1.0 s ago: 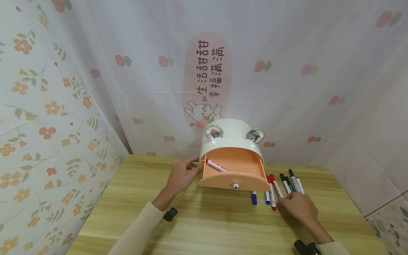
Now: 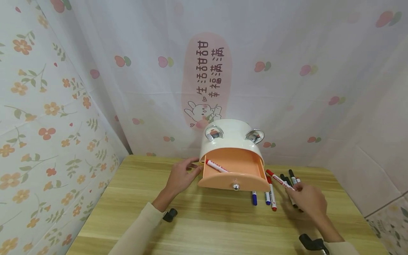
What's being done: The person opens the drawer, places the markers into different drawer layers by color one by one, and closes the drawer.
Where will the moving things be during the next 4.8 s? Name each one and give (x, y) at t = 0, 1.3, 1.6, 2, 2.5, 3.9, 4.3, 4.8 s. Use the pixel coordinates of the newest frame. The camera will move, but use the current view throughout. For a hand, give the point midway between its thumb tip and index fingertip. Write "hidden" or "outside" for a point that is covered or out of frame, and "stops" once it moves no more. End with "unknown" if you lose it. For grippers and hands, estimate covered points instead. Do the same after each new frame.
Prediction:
white marker with red cap: (281, 181) (286, 169) (287, 168) (287, 166) (291, 164) (284, 166) (273, 165) (261, 162)
right hand: (292, 192) (301, 179) (302, 178) (303, 176) (306, 175) (305, 178) (293, 175) (278, 170)

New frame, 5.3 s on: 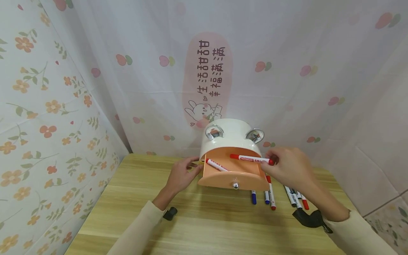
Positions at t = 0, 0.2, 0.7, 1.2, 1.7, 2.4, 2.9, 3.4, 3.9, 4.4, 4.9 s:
white marker with red cap: (252, 159) (250, 158) (244, 157) (237, 158) (232, 162) (229, 164) stops
right hand: (267, 164) (266, 163) (260, 162) (254, 166) (249, 171) (246, 172) (247, 173) (247, 173) (247, 172) (255, 169) (272, 167)

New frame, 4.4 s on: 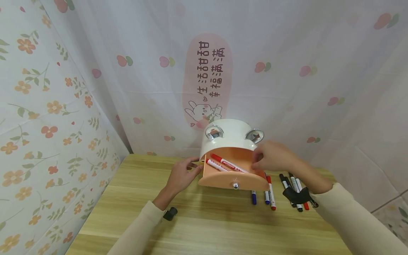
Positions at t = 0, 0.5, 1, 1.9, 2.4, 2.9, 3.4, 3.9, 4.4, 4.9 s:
white marker with red cap: (271, 193) (271, 193) (271, 193) (271, 193) (271, 193) (272, 192) (273, 190) (278, 185) (283, 181) (284, 176)
right hand: (255, 169) (272, 167) (281, 180) (278, 198) (278, 199) (280, 202) (280, 203) (284, 197) (288, 191) (292, 185)

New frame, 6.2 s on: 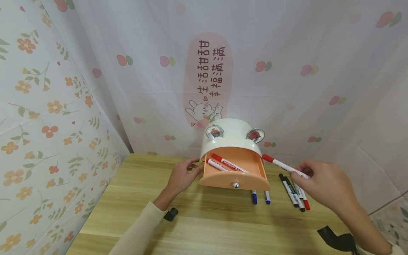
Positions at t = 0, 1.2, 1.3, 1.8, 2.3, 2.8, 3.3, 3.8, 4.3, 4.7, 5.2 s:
white marker with red cap: (286, 167) (254, 162) (252, 161) (247, 157) (246, 158) (241, 160) (240, 160) (239, 161) stops
right hand: (297, 176) (264, 167) (262, 165) (258, 162) (258, 166) (255, 167) (252, 168) (250, 170) (251, 170) (252, 169) (271, 157)

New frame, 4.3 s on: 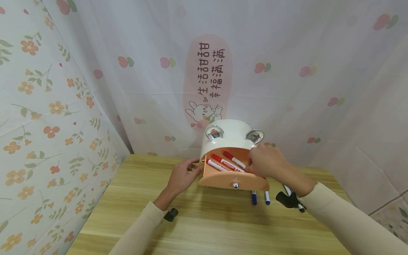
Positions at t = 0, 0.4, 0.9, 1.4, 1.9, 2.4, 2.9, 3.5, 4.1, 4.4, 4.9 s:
white marker with red cap: (304, 203) (304, 203) (304, 203) (304, 203) (304, 203) (303, 194) (307, 193) (308, 195) (307, 192) (309, 192) (308, 189)
right hand: (250, 170) (251, 170) (271, 157) (297, 171) (307, 186) (308, 192) (310, 196) (311, 197) (312, 196) (314, 196) (311, 192)

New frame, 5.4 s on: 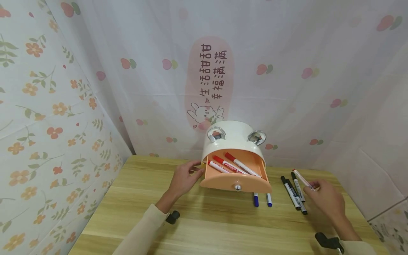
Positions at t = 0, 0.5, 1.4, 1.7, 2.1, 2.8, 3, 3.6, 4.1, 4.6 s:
white marker with red cap: (307, 184) (301, 177) (292, 168) (289, 167) (282, 167) (269, 165) (265, 164) (257, 163) (254, 162) (252, 160)
right hand: (311, 187) (305, 182) (299, 174) (296, 173) (290, 172) (277, 170) (273, 169) (265, 168) (262, 166) (257, 164)

